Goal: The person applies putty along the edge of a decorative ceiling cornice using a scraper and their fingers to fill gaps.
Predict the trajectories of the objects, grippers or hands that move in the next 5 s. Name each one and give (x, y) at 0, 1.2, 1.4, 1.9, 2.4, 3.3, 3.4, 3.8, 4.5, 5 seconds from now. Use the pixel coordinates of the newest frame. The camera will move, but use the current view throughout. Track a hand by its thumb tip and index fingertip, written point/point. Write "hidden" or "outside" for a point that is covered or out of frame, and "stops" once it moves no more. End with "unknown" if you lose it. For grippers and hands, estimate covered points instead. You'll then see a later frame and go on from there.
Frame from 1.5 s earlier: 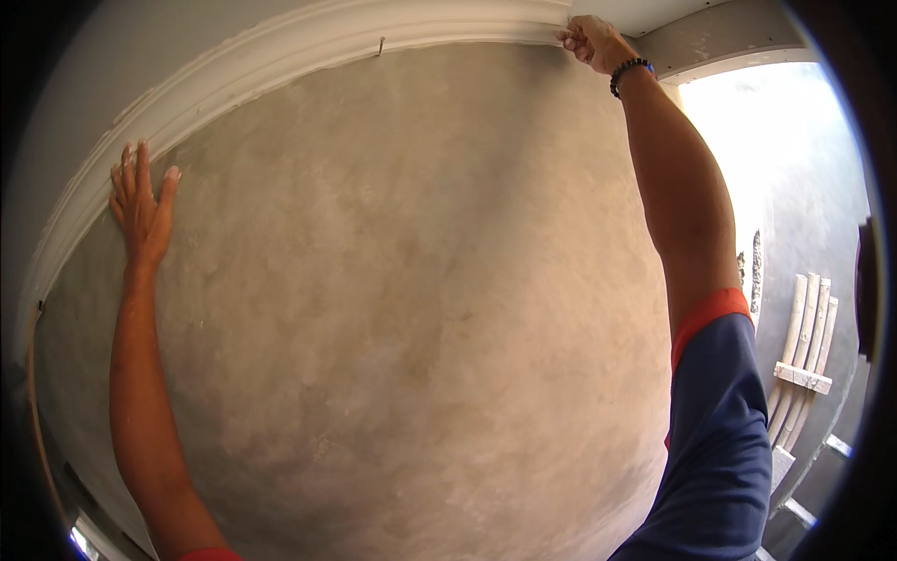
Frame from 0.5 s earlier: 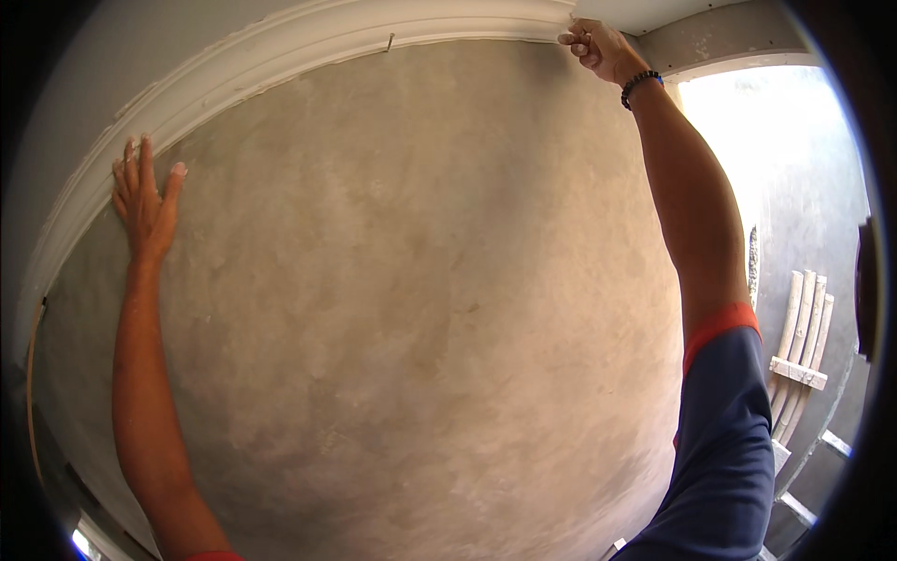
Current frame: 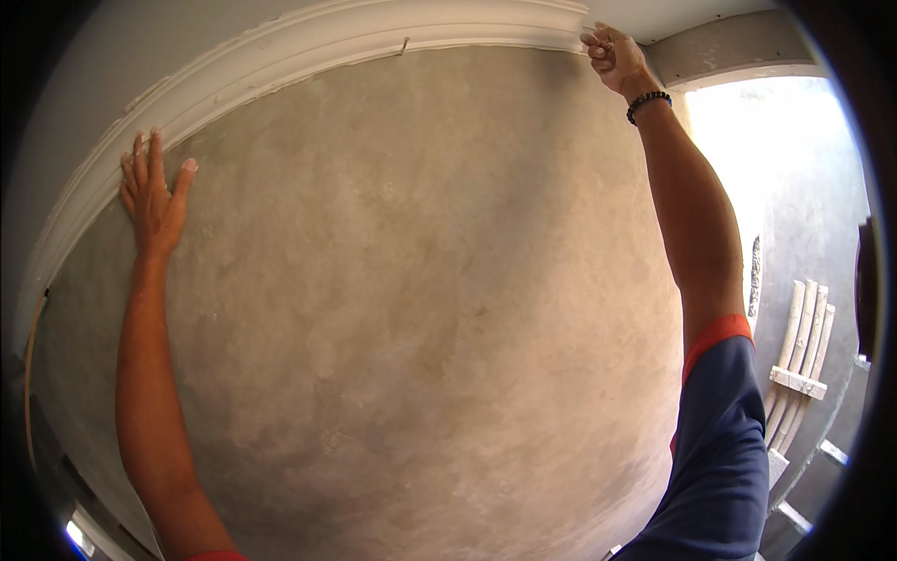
dab of white putty: hidden (577, 55) (549, 48) (456, 46) (430, 52) (288, 82) (263, 89) (351, 54) (257, 80) (256, 98)
right hand: (594, 31)/(594, 33) (577, 76)/(572, 68) (556, 72)/(546, 58) (466, 85)/(453, 54) (448, 89)/(437, 58) (291, 133)/(286, 126) (265, 144)/(257, 134) (351, 85)/(355, 60) (260, 111)/(266, 85) (262, 125)/(277, 107)

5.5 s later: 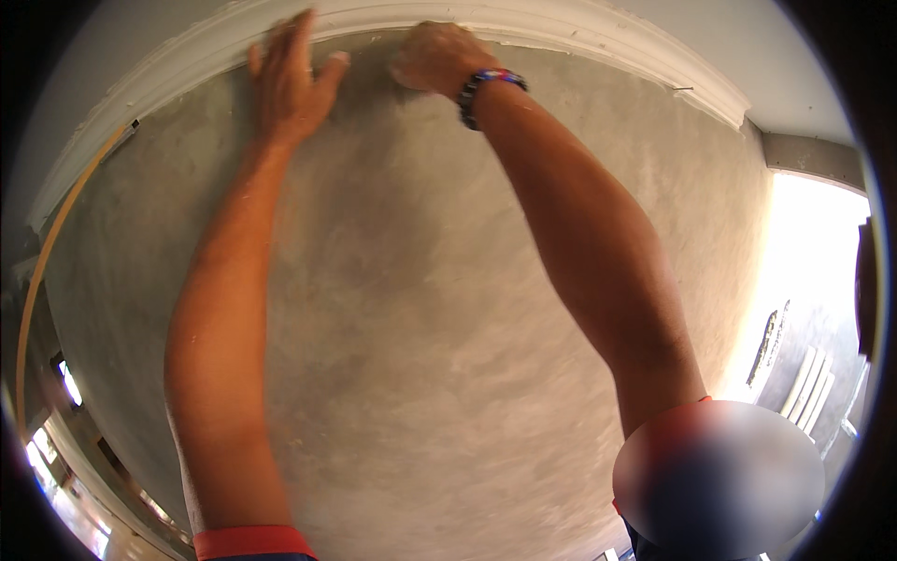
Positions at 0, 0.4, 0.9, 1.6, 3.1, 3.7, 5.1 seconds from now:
dab of white putty: (552, 44) (547, 40) (541, 36) (336, 43) (342, 46) (588, 57) (680, 101)
left hand: (341, 56)/(312, 9) (236, 52)/(202, 36) (267, 50)/(223, 33) (257, 69)/(222, 48) (251, 77)/(223, 54) (255, 63)/(221, 46) (408, 42)/outside
right hand: (403, 57)/(419, 60) (299, 73)/(319, 57) (517, 69)/(526, 59) (323, 98)/(339, 86) (385, 73)/(345, 36) (633, 99)/(595, 57) (680, 128)/(680, 95)

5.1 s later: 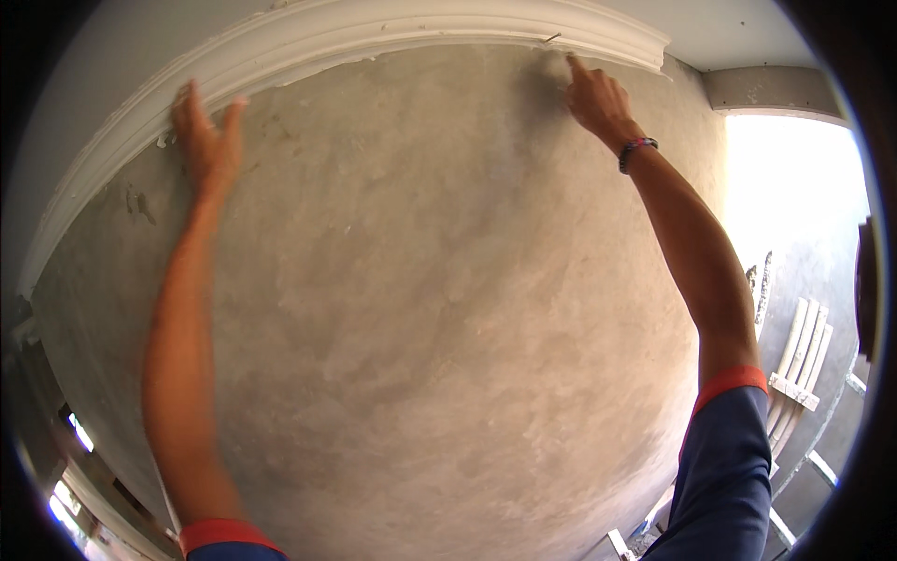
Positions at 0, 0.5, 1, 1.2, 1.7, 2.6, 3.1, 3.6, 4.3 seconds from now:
dab of white putty: (569, 55) (548, 46) (585, 49) (568, 48) (486, 39) (313, 62) hidden hidden (154, 140)
left hand: (243, 98)/(190, 79) (290, 98)/(239, 60) (282, 99)/(235, 65) (283, 100)/(236, 63) (289, 92)/(237, 53) (180, 258)/(133, 243) (199, 293)/(160, 288) (195, 281)/(152, 277) (172, 351)/(140, 333)
right hand: (575, 85)/(568, 48) (552, 51)/(551, 50) (581, 82)/(575, 61) (564, 77)/(558, 63) (558, 74)/(547, 48) (320, 90)/(324, 70) unknown

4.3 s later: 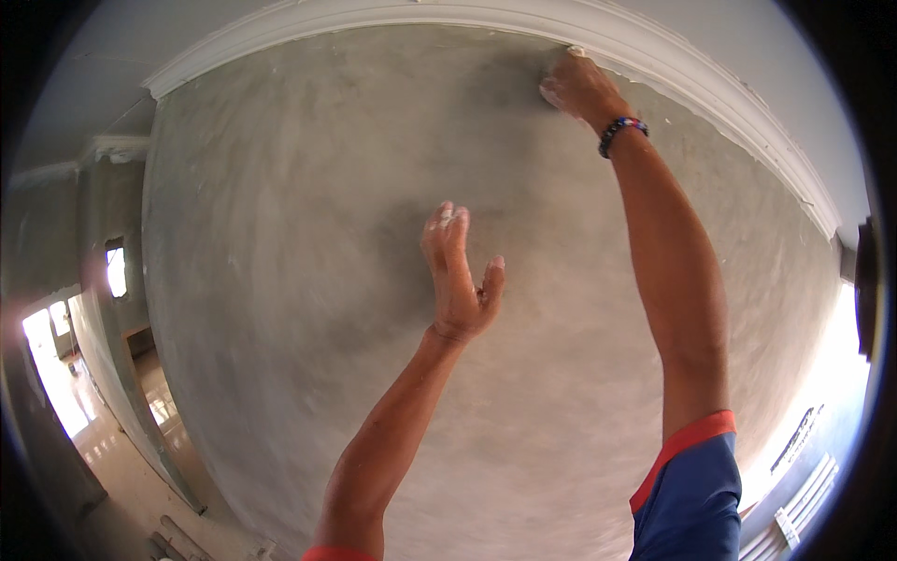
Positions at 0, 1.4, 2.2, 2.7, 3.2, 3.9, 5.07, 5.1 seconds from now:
dab of white putty: (576, 50) (383, 22) (468, 24) (423, 23) (385, 25) (596, 60) (756, 134) (774, 141)
left hand: (509, 265)/(477, 217) (502, 274)/(484, 236) (517, 277)/(503, 236) (517, 277)/(502, 237) (515, 277)/(503, 237) (505, 276)/(497, 241) (479, 275)/(477, 241) (479, 274)/(477, 240)
right hand: (545, 84)/(557, 91) (386, 58)/(386, 33) (487, 56)/(473, 36) (476, 2)/(460, 6) (416, 41)/(393, 26) (651, 95)/(606, 60) (751, 155)/(752, 137) (760, 154)/(762, 138)

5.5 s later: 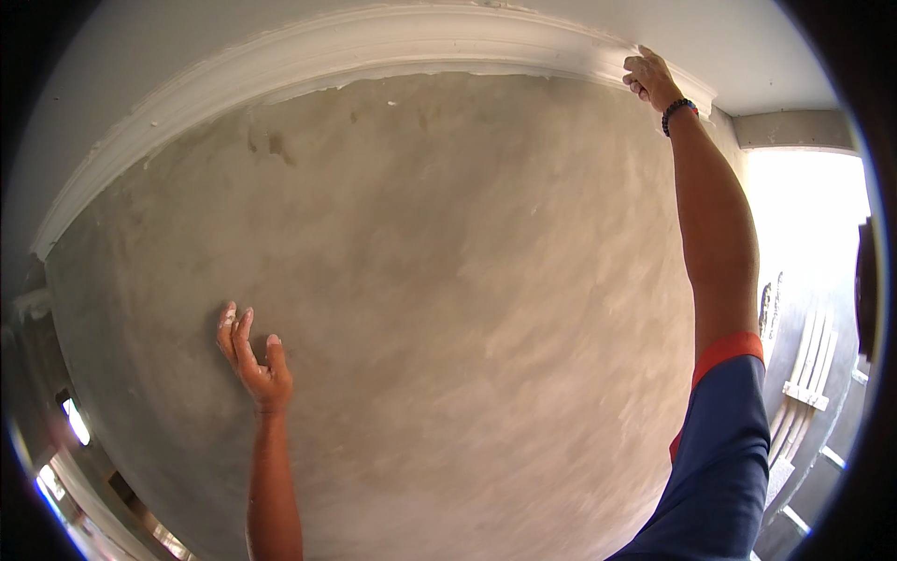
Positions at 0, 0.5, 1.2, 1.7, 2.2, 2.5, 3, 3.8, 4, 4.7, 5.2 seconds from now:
dab of white putty: (639, 48) (561, 22) (421, 5) (557, 8) (614, 39) (571, 23) (455, 6) (215, 62) (149, 138) (179, 118) (146, 152)
left hand: (267, 338)/(248, 311) (269, 324)/(241, 297) (373, 105)/(330, 66) (368, 101)/(324, 64) (365, 103)/(322, 65) (370, 104)/(327, 67) (377, 111)/(344, 68) (177, 247)/(150, 232) (183, 251)/(158, 238) (201, 230)/(167, 224) (200, 230)/(167, 224)
right hand: (623, 57)/(623, 56) (547, 43)/(551, 40) (405, 45)/(416, 52) (551, 25)/(548, 8) (616, 57)/(615, 40) (555, 36)/(552, 32) (358, 16)/(364, 28) (222, 74)/(218, 69) (180, 141)/(163, 128) (209, 102)/(182, 110) (167, 142)/(149, 139)

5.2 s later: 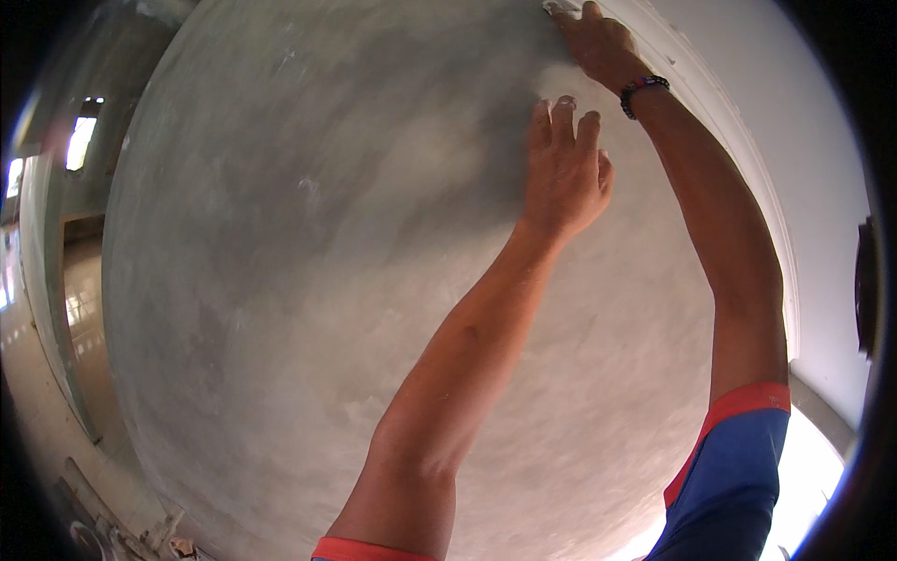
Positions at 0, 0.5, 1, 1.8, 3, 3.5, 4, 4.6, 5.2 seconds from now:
dab of white putty: (551, 8) (635, 60) (701, 134) (730, 207) (759, 282) (766, 311) (769, 328) (770, 329) (797, 297)
left hand: (599, 154)/(594, 115) (598, 155)/(599, 118) (597, 154)/(602, 118) (530, 129)/(533, 92) (701, 190)/(700, 144) (689, 177)/(691, 133) (684, 172)/(686, 130) (685, 175)/(689, 132) (695, 189)/(695, 142)
right hand: (586, 36)/(566, 7) (668, 95)/(643, 59) (723, 178)/(703, 134) (744, 252)/(735, 212) (761, 312)/(761, 287) (762, 340)/(767, 314) (764, 350)/(771, 328) (768, 331)/(766, 330) (792, 305)/(795, 297)

